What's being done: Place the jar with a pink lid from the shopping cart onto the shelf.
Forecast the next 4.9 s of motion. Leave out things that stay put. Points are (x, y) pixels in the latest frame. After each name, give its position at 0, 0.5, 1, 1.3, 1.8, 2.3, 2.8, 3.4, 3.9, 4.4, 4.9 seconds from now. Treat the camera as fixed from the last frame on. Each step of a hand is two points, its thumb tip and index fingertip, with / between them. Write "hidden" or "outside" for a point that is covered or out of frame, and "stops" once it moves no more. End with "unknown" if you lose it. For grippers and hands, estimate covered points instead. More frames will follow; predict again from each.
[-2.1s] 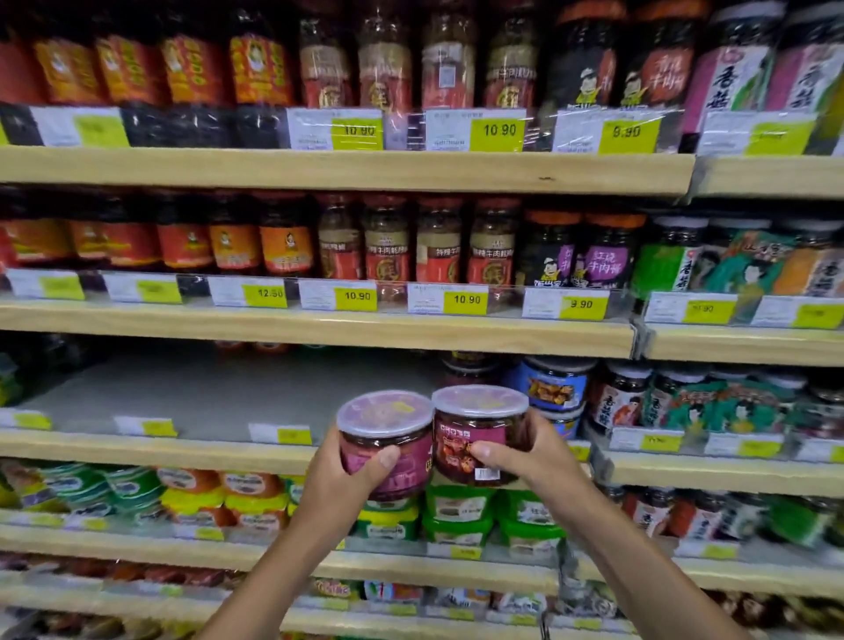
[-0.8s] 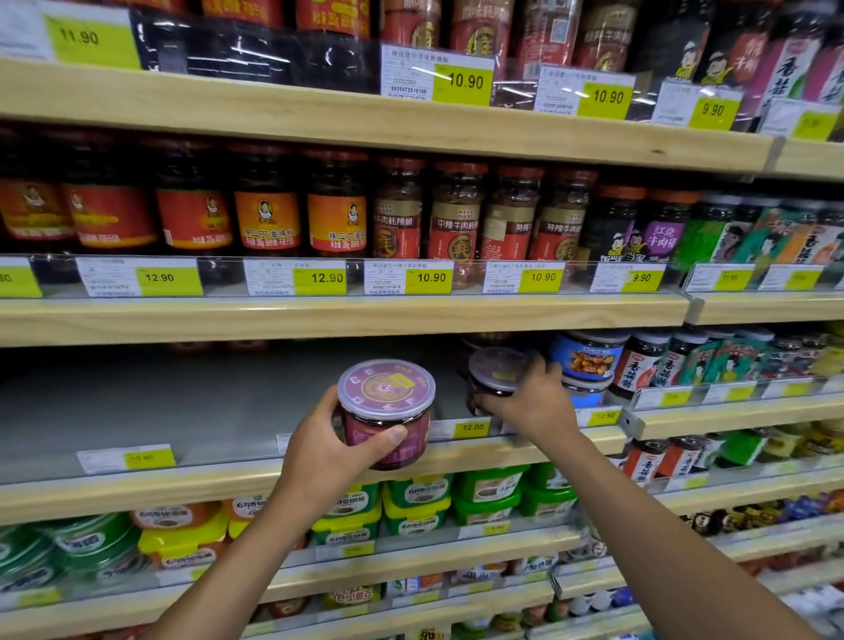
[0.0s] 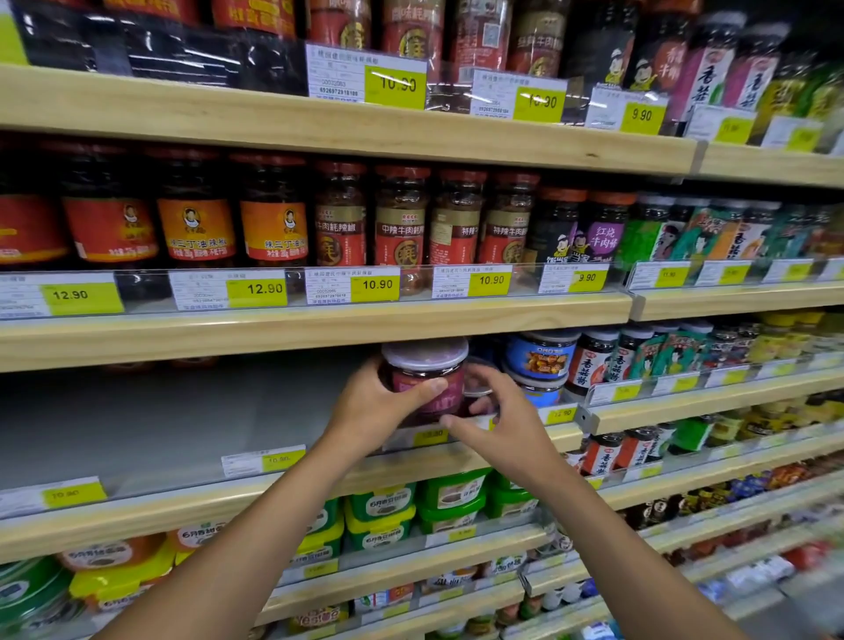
purple-label jar with a pale purple lid: (426, 376) (477, 361) (477, 361) (476, 361) (475, 361) (471, 355) stops
left hand: (446, 380)/(416, 361) (480, 380)/(464, 345) (471, 382)/(451, 341) (473, 384)/(447, 342) (464, 377)/(444, 342) (462, 386)/(442, 354) (574, 475)/(537, 401) outside outside outside outside
right hand: (444, 417)/(461, 368) (474, 383)/(495, 347) (470, 384)/(492, 344) (472, 386)/(506, 345) (484, 387)/(498, 348) (525, 413)/(533, 382) (676, 506)/(695, 443) outside outside outside outside

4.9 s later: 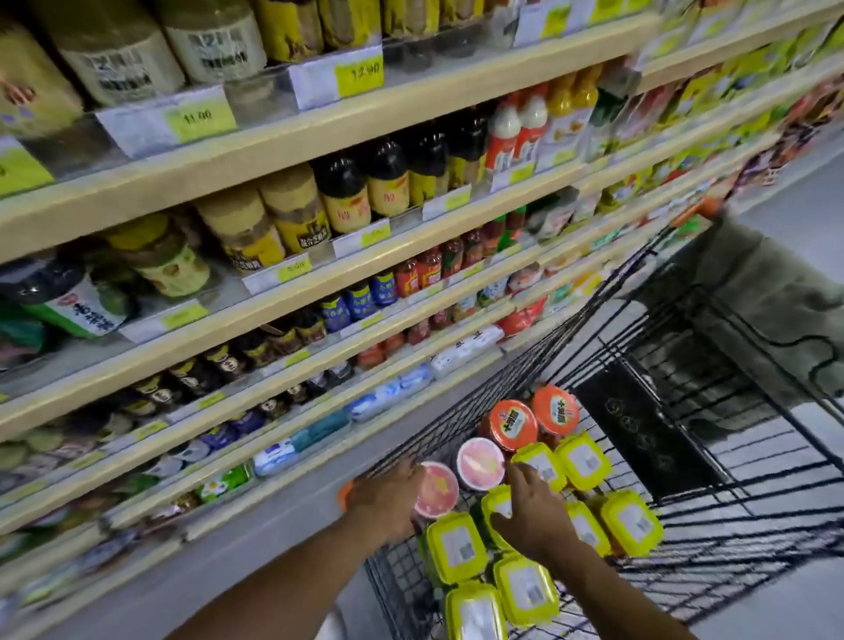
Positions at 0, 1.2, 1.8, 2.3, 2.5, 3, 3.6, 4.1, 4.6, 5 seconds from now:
red-label jar with a pink lid: (433, 491) (423, 493) (407, 489) (185, 611) outside hidden hidden hidden hidden hidden
red-label jar with a pink lid: (480, 466) (463, 459) (475, 451) (309, 543) outside hidden hidden hidden hidden hidden
left hand: (404, 524)/(420, 463) (405, 515)/(424, 455) (410, 525)/(391, 444) outside/(124, 561) outside unknown
right hand: (485, 511)/(504, 465) (461, 478)/(468, 419) (456, 469)/(484, 401) outside/(320, 433) outside/(40, 564) unknown

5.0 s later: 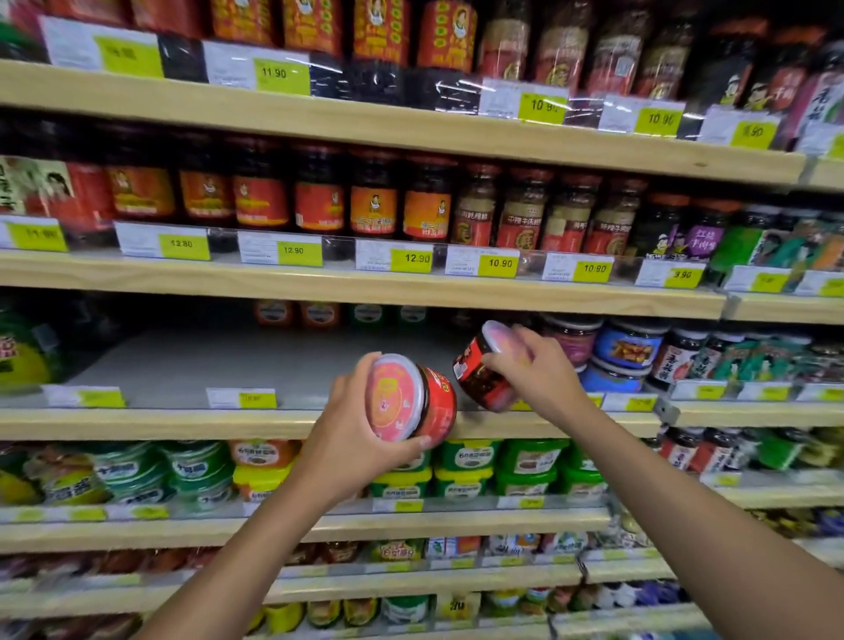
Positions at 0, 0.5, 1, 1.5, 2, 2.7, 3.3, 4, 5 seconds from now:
red-label jar with a pink lid: (410, 401) (393, 395) (389, 397) (398, 390) (403, 384) (413, 349) (453, 337) (481, 320) (482, 319)
red-label jar with a pink lid: (489, 366) (478, 356) (473, 360) (466, 355) (464, 354) (465, 344) (485, 356) (473, 350) (474, 354)
left hand: (436, 442)/(386, 353) (417, 434)/(366, 346) (413, 432)/(365, 353) (420, 423)/(374, 347) (424, 415)/(379, 342) (430, 377)/(402, 315) (473, 349)/(442, 315) (492, 320)/(473, 289) (493, 344)/(472, 305)
right hand: (483, 358)/(510, 332) (455, 347)/(470, 330) (457, 377)/(467, 355) (456, 364)/(453, 341) (465, 366)/(459, 339) (472, 356)/(459, 332) (464, 367)/(480, 336) (476, 365)/(485, 344) (477, 370)/(487, 361)

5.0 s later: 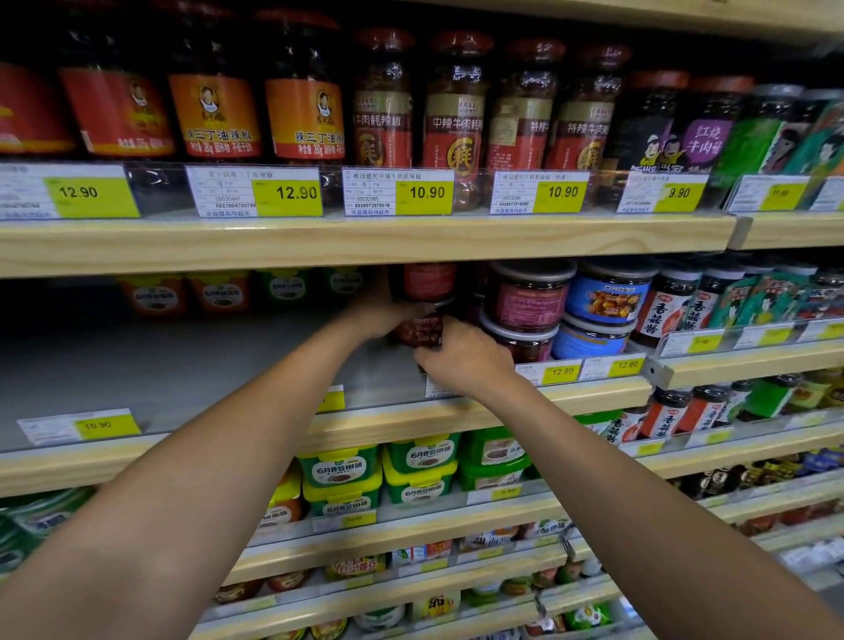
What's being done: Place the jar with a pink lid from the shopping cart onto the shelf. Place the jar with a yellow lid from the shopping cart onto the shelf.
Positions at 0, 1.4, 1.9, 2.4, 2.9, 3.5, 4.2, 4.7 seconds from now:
left hand: (440, 313)/(413, 265) (533, 506)/(513, 412) outside outside outside outside outside outside
right hand: (421, 348)/(436, 335) (582, 499)/(603, 436) outside unknown

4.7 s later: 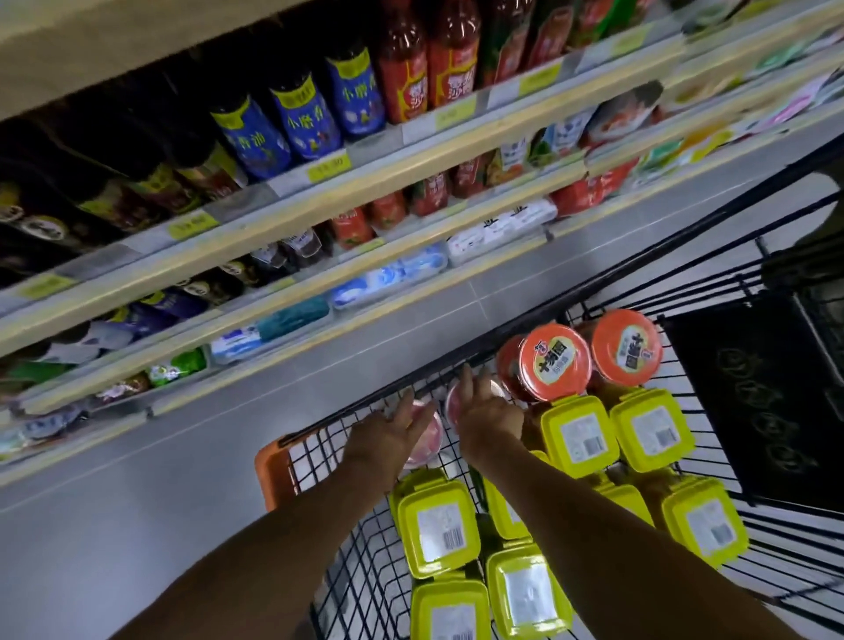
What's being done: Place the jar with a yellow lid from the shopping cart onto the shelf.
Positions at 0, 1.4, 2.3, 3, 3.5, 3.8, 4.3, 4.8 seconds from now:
red-label jar with a pink lid: (417, 433) outside hidden hidden hidden hidden hidden hidden
red-label jar with a pink lid: (476, 402) (304, 637) hidden hidden hidden hidden hidden hidden
left hand: (388, 460)/(432, 393) outside unknown
right hand: (470, 428)/(472, 360) outside/(371, 533) unknown

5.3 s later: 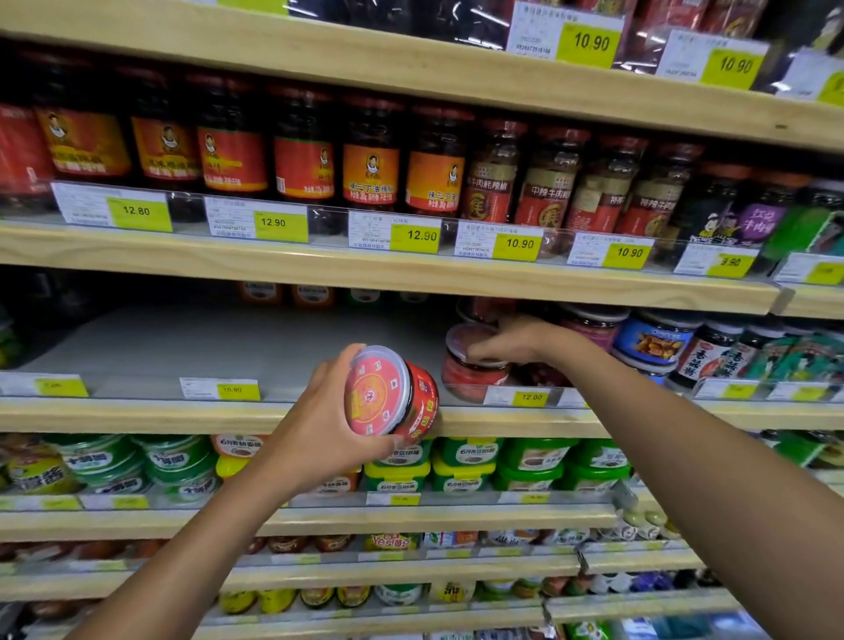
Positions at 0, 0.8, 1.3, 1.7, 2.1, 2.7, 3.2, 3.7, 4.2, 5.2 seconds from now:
red-label jar with a pink lid: (392, 396) (409, 390) (459, 345) (499, 328) (505, 328) (505, 328) (513, 329) (510, 329) (521, 328) hidden
red-label jar with a pink lid: (473, 362) (485, 362) (504, 367) (498, 373) (498, 373) (498, 373) (498, 373) (498, 373) (498, 373) hidden
left hand: (407, 441)/(366, 346) (421, 436)/(390, 342) (466, 390)/(444, 303) (512, 343)/(493, 296) (489, 337)/(478, 305) (484, 362)/(482, 319) (503, 368)/(497, 327) (506, 351)/(490, 327) (531, 431)/(511, 354) outside
right hand: (466, 351)/(479, 327) (463, 342)/(508, 333) (480, 398)/(486, 329) (499, 356)/(520, 321) (503, 350)/(517, 329) (504, 354)/(530, 336) (514, 359)/(532, 343) (516, 360)/(530, 346) (564, 424)/(596, 376) outside

